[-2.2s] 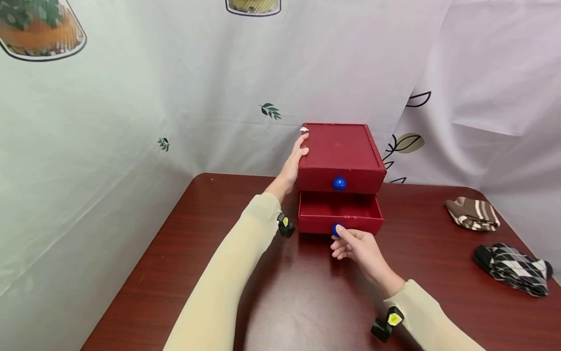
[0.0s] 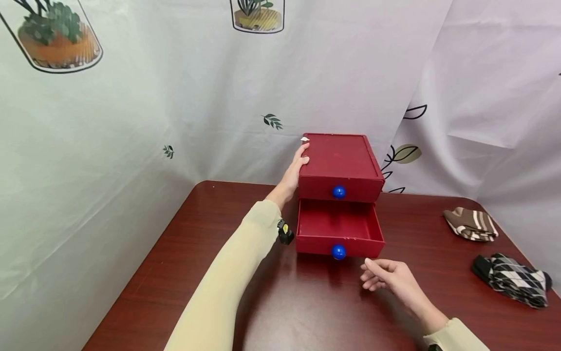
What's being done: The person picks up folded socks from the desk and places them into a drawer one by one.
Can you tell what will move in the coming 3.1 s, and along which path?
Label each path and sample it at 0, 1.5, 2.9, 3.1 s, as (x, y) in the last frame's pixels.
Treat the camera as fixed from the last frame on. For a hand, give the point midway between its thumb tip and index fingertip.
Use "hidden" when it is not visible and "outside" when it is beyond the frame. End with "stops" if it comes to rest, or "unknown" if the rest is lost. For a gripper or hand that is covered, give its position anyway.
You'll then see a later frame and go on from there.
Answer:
right hand: (362, 268) (497, 250) unknown

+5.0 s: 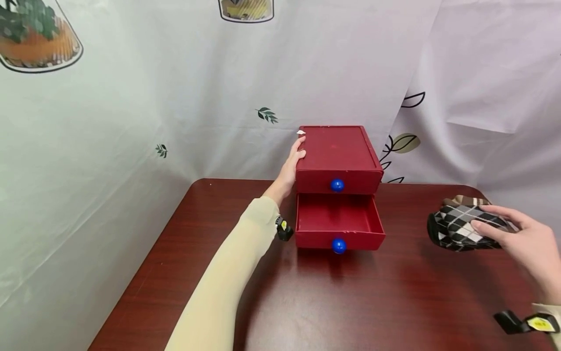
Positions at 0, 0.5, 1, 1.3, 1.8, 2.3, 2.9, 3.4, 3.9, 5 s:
black argyle folded socks: (466, 228) (439, 216) (401, 206) (377, 207) (355, 209) (336, 215) (335, 219) (333, 218) (334, 220) (331, 211)
right hand: (479, 214) (460, 205) (420, 194) (394, 194) (368, 198) (345, 204) (341, 212) (343, 214) (347, 212) (332, 256)

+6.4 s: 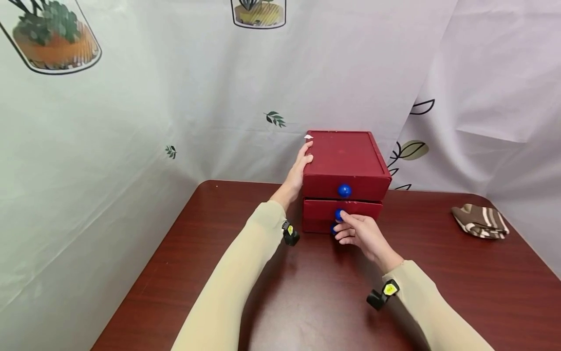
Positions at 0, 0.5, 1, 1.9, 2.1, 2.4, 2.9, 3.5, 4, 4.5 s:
red drawer with blue knob: (336, 227) (336, 227) (337, 226) (337, 231) (338, 237) (340, 247) (342, 261) stops
right hand: (336, 219) (336, 218) (335, 234) (330, 240) (331, 246) (333, 256) (334, 272) (357, 279) (407, 265) unknown

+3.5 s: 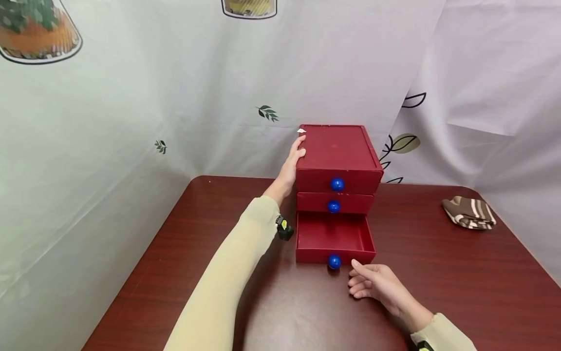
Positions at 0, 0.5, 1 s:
right hand: (350, 273) (398, 258) unknown

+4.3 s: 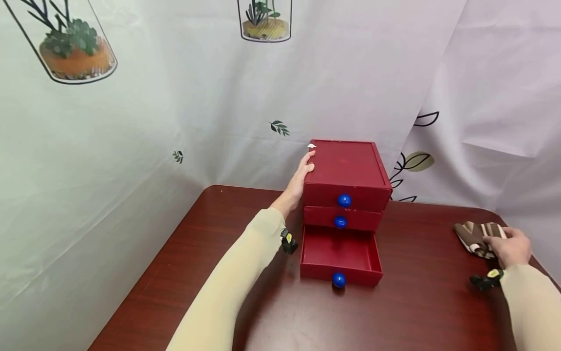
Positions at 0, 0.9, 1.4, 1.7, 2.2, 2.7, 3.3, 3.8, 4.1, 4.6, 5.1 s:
brown striped folded socks: (481, 239) (466, 242) (445, 240) (435, 241) (414, 245) (396, 250) (365, 251) (348, 247) (344, 249) (334, 247) (332, 249)
right hand: (499, 237) (478, 233) (453, 228) (444, 227) (421, 228) (401, 233) (369, 235) (353, 233) (349, 236) (342, 239) (338, 242)

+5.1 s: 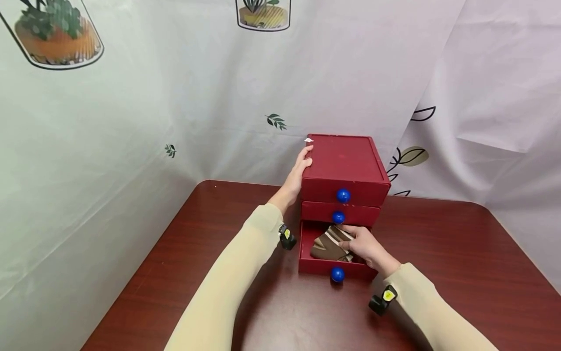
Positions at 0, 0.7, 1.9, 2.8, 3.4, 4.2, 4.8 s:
red drawer with blue knob: (338, 269) (338, 269) (340, 270) (340, 264) (337, 250) (335, 235) (336, 231)
right hand: (336, 237) (353, 233) (336, 289) (333, 275) (329, 260) (329, 242) (330, 240)

